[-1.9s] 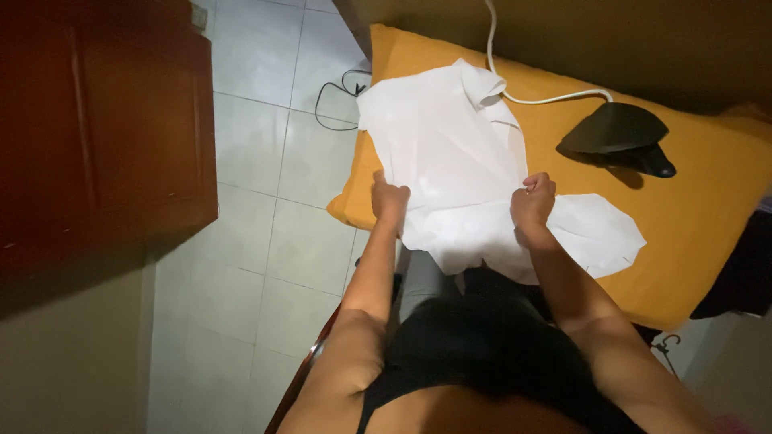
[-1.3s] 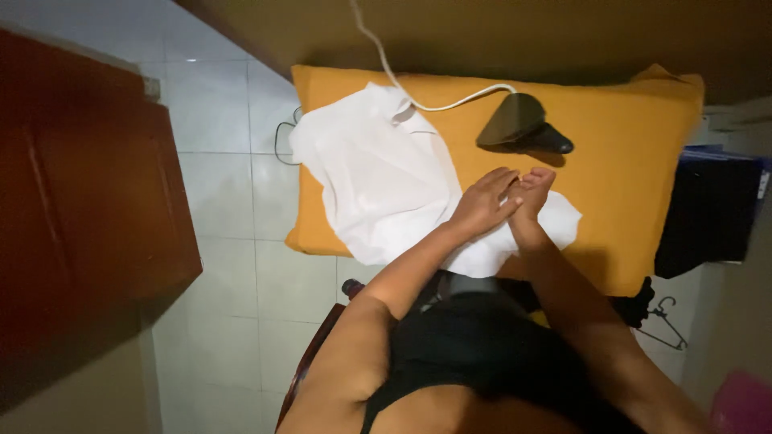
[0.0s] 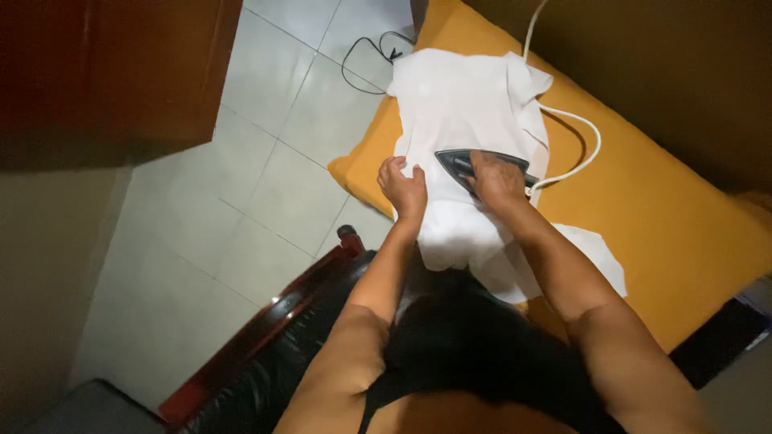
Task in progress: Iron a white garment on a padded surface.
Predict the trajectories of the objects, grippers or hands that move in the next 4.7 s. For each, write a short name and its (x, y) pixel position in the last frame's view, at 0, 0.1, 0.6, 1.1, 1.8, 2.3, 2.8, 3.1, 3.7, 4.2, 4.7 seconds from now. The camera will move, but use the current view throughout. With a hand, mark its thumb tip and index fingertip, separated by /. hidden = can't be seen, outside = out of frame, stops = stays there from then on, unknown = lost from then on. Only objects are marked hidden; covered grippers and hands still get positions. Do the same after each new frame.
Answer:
white garment: (464, 135) (461, 126) (460, 124) (451, 181) (466, 155) stops
black iron with white cord: (482, 169) (475, 156) (436, 153) (427, 116) (432, 154) (402, 145) (529, 148) (444, 189) (468, 192) (571, 168) (587, 170)
left hand: (418, 167)/(404, 159) (417, 161)/(398, 147) (401, 168)/(399, 168) (387, 168)/(392, 162) (369, 146)/(363, 129) (350, 144)/(345, 137) (411, 145)/(410, 138) (396, 139)/(395, 132) (395, 162)/(393, 156) (467, 182)/(465, 174) (535, 216)/(534, 208)
right hand: (465, 176)/(476, 159) (460, 163)/(468, 147) (417, 155)/(431, 141) (417, 106)/(434, 93) (414, 154)/(428, 139) (384, 145)/(390, 136) (526, 132)/(549, 132) (435, 191)/(434, 180) (460, 199)/(459, 181) (582, 180)/(602, 177) (591, 182)/(610, 183)

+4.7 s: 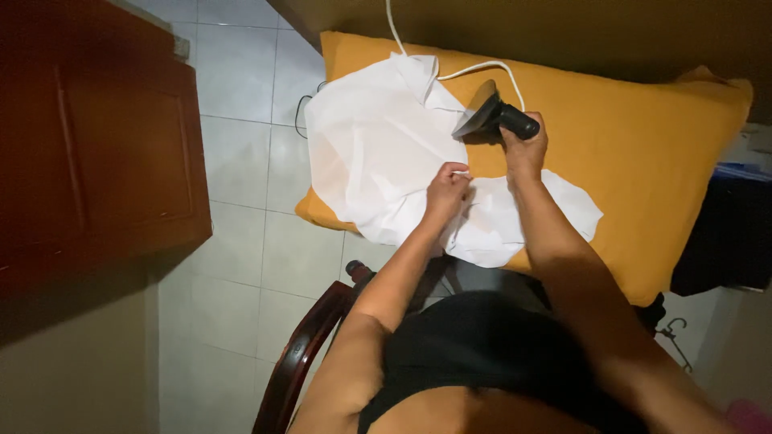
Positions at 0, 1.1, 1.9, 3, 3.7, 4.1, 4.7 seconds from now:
white garment: (404, 163) (408, 167) (384, 157) (377, 142) (381, 137) (402, 149) (396, 151)
left hand: (468, 176)/(465, 170) (357, 197)/(332, 200) (357, 164)/(353, 164) (315, 153)/(333, 144) (341, 151)/(343, 146) (365, 179)/(363, 180) (466, 186)/(460, 173)
right hand: (499, 125)/(513, 119) (442, 175)/(461, 160) (388, 163)/(390, 136) (400, 119)/(397, 77) (376, 166)/(384, 155) (449, 180)/(444, 173) (499, 155)/(532, 139)

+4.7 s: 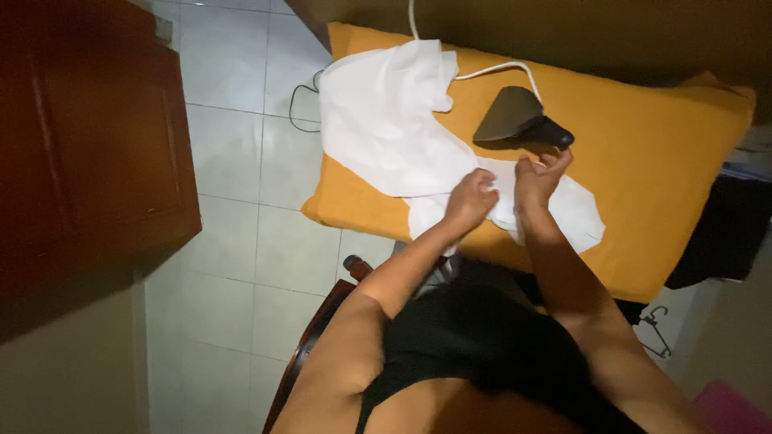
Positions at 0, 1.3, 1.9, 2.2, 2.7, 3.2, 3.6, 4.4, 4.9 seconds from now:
white garment: (416, 151) (397, 128) (397, 128) (397, 128) (397, 128) (397, 128) (397, 128) (421, 149) (436, 162)
black iron with white cord: (519, 123) (396, 86) (360, 123) (413, 157) (460, 190) (478, 81) (473, 93) (479, 102) (479, 102)
left hand: (495, 190)/(487, 176) (370, 166)/(373, 171) (353, 145)/(355, 145) (391, 149)/(392, 146) (429, 144)/(428, 144) (439, 147)/(441, 145) (454, 145)/(452, 144) (435, 171)/(431, 170) (507, 187)/(521, 160)
right hand: (525, 158)/(560, 142) (386, 77)/(402, 63) (351, 127)/(357, 120) (399, 161)/(413, 158) (445, 194)/(446, 188) (485, 106)/(501, 84) (481, 108)/(494, 97) (460, 170)/(473, 159) (493, 181)/(492, 174)

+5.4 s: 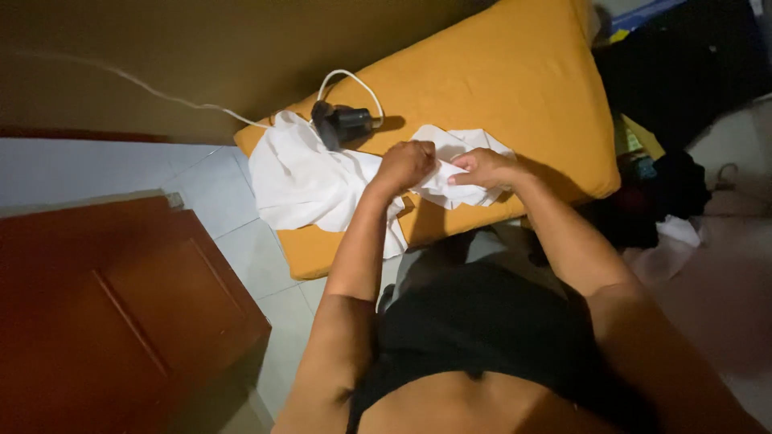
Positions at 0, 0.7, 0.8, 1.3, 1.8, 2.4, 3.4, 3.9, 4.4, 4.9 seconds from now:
white garment: (368, 178) (414, 172) (422, 184) (383, 168) (329, 180) (340, 217) (374, 198) (401, 169) (378, 169) (351, 168)
left hand: (438, 165)/(431, 161) (423, 139)/(419, 131) (444, 163)/(451, 126) (377, 160)/(388, 153) (241, 207)/(259, 192) (269, 232)/(270, 225) (372, 189)/(367, 178) (393, 152)/(391, 150) (407, 155)/(405, 144) (382, 173)/(381, 167)
right hand: (451, 183)/(452, 175) (505, 152)/(509, 143) (490, 154)/(493, 147) (519, 126)/(511, 120) (488, 135)/(480, 123) (494, 115)/(493, 112) (461, 153)/(464, 151) (455, 83)/(456, 72) (433, 134)/(425, 114) (354, 128)/(354, 110)

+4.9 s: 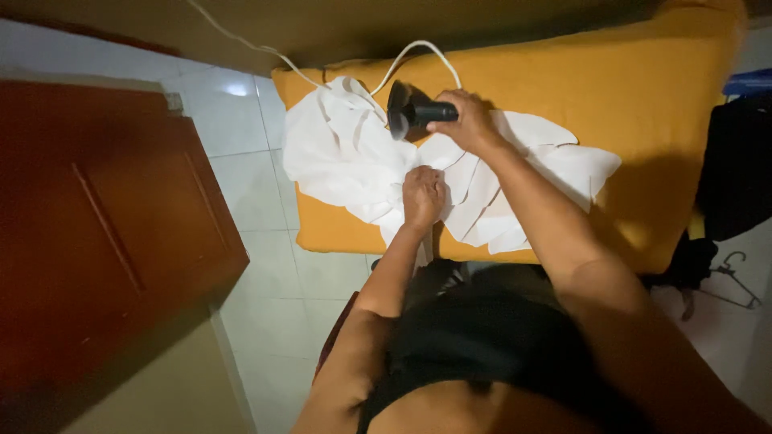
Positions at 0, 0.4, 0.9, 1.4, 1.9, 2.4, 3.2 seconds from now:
white garment: (404, 163) (428, 165) (415, 165) (400, 156) (393, 163) (402, 145) (402, 158)
black iron with white cord: (416, 112) (484, 84) (484, 163) (465, 108) (438, 141) (451, 123) (450, 158)
left hand: (437, 182)/(438, 175) (416, 155)/(410, 141) (396, 115)/(395, 98) (388, 172)/(378, 148) (353, 152)/(353, 130) (411, 182)/(406, 160) (364, 167)/(364, 170)
right hand: (429, 128)/(435, 108) (482, 112)/(496, 86) (459, 174)/(474, 155) (444, 109)/(459, 96) (424, 146)/(427, 137) (436, 121)/(454, 108) (444, 156)/(464, 149)

